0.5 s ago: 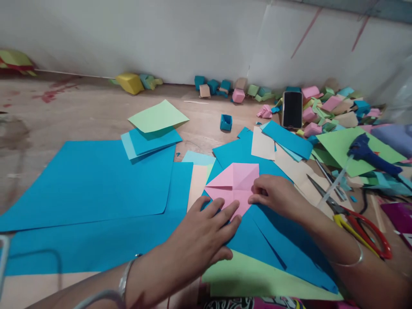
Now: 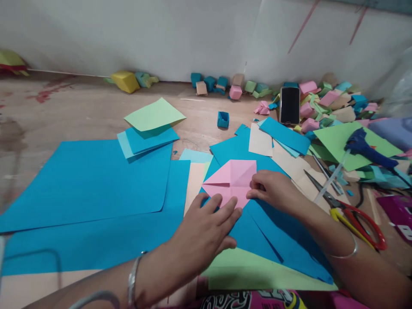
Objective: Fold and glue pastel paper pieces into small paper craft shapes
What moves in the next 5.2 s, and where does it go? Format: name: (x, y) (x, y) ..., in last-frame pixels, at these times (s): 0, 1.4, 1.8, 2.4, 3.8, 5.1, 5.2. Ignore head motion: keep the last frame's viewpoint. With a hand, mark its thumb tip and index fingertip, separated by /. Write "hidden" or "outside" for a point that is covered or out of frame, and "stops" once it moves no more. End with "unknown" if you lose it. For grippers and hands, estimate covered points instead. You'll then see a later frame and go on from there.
pink folded paper: (230, 185) (224, 187) (221, 181) (224, 185) (225, 183) stops
left hand: (237, 244)/(241, 212) (213, 200)/(215, 194) (227, 218)/(216, 218) (220, 213)/(218, 219) (221, 212)/(221, 214) (224, 212)/(231, 204) (225, 213)/(231, 204)
right hand: (248, 193)/(258, 194) (249, 202)/(240, 205) (233, 201)/(239, 201) (232, 195)/(243, 198) (230, 191)/(241, 192) stops

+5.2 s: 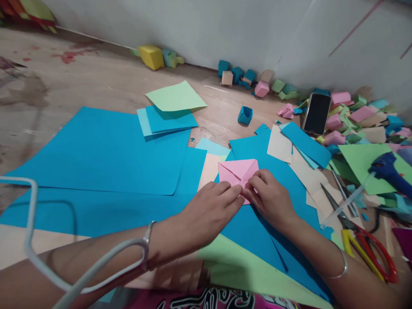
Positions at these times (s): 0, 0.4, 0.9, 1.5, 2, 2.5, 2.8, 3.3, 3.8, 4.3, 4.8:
pink folded paper: (239, 178) (242, 180) (242, 180) (242, 180) (242, 179) (242, 179) (242, 180) (242, 181) (242, 181) (243, 182) (244, 187)
left hand: (234, 209)/(242, 202) (231, 211)/(243, 202) (234, 211)/(246, 202) (238, 211)/(246, 202) (237, 210)/(246, 202) (237, 215)/(246, 204) (230, 220)/(233, 205) (226, 224)/(222, 213) (237, 218)/(228, 208) (236, 211)/(231, 204) (232, 190)/(228, 193)
right hand: (245, 187)/(250, 192) (279, 185)/(264, 188) (272, 199)/(258, 204) (265, 203)/(259, 205) (260, 206)/(254, 207) (266, 204)/(263, 205) (268, 204)/(263, 205) (269, 204)/(265, 206) (268, 202)/(259, 201) (266, 201)/(262, 207) (256, 195)/(261, 206)

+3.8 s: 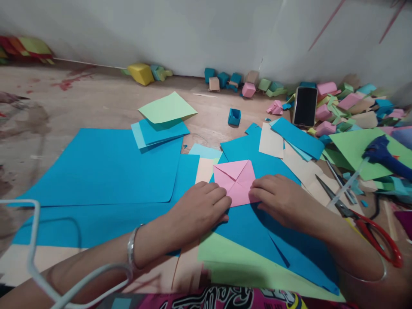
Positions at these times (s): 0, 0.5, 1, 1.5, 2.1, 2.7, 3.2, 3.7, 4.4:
pink folded paper: (235, 181) (236, 182) (236, 187) (236, 188) (237, 189) (238, 198) (241, 192) (238, 186) (236, 189)
left hand: (232, 218)/(224, 209) (231, 211)/(226, 204) (225, 191)/(222, 194) (226, 187)/(224, 189) (225, 186)/(227, 180) (225, 191)/(233, 175) (225, 186)/(227, 189) (229, 191)/(226, 184) (227, 195)/(225, 192)
right hand: (261, 199)/(254, 199) (259, 198)/(257, 205) (249, 194)/(255, 203) (245, 192)/(248, 195) (245, 191)/(251, 183) (246, 196)/(250, 191) (251, 196)/(250, 179) (249, 190)/(248, 181) (247, 195)/(244, 182)

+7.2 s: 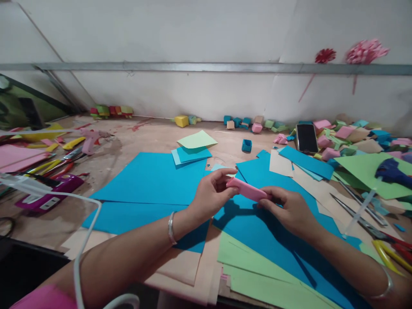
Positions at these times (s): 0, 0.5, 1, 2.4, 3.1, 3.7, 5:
pink folded paper: (247, 190) (266, 191) (261, 189) (265, 194) (271, 199) (269, 205) (264, 204)
left hand: (241, 189)/(238, 173) (271, 195)/(278, 191) (257, 192)/(267, 181) (264, 197)/(266, 205) (266, 205)/(265, 213) (273, 211)/(265, 226) (270, 199)/(271, 200)
right hand: (260, 201)/(256, 195) (260, 197)/(254, 197) (278, 194)/(272, 185) (275, 199)/(271, 198) (272, 203)/(268, 191) (275, 205)/(274, 209) (274, 203)/(275, 205)

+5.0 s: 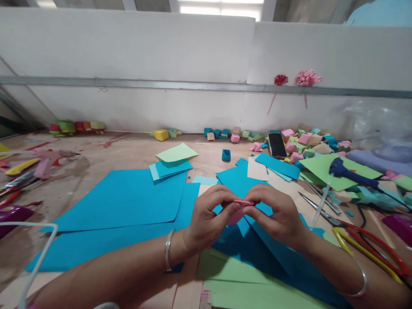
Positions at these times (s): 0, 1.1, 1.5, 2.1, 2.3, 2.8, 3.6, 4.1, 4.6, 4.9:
pink folded paper: (238, 210) (236, 223) (240, 185) (249, 184) (253, 185) (243, 191) (235, 197) (237, 202) (237, 205) (239, 210)
left hand: (242, 205)/(244, 205) (243, 205)/(236, 190) (240, 195)/(249, 202) (231, 210)/(242, 187) (231, 207)/(243, 188) (238, 203)/(237, 185) (235, 204)/(237, 205) (232, 205)/(237, 205) (234, 208)/(239, 211) (242, 217)/(240, 225)
right hand: (246, 209)/(247, 210) (251, 202)/(244, 202) (252, 205)/(244, 205) (239, 202)/(238, 203) (241, 198)/(241, 205) (243, 200)/(244, 209) (248, 202)/(244, 193) (246, 204)/(249, 208) (249, 205)/(240, 209) (249, 209)/(238, 210)

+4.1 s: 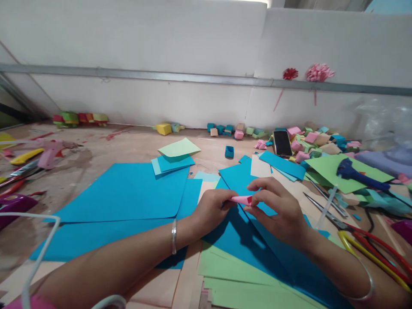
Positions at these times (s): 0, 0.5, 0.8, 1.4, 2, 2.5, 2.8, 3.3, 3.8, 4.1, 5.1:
pink folded paper: (241, 200) (241, 204) (243, 209) (245, 202) (248, 200) (248, 201) (246, 202) (246, 201) (244, 199) (245, 201) (240, 184)
left hand: (234, 203)/(240, 203) (236, 206)/(241, 209) (244, 216)/(242, 223) (242, 212)/(245, 215) (243, 204)/(249, 199) (245, 204)/(248, 199) (241, 200)/(245, 195) (238, 201)/(240, 205) (240, 199)/(238, 203) (241, 202)/(241, 204) (230, 179)/(225, 181)
right hand: (250, 204)/(253, 207) (254, 205)/(245, 208) (254, 209)/(243, 210) (245, 207)/(245, 206) (248, 202)/(247, 202) (248, 202)/(245, 203) (247, 202)/(246, 203) (253, 200)/(251, 204) (249, 200)/(248, 202) (249, 202)/(248, 205) (256, 186)/(255, 188)

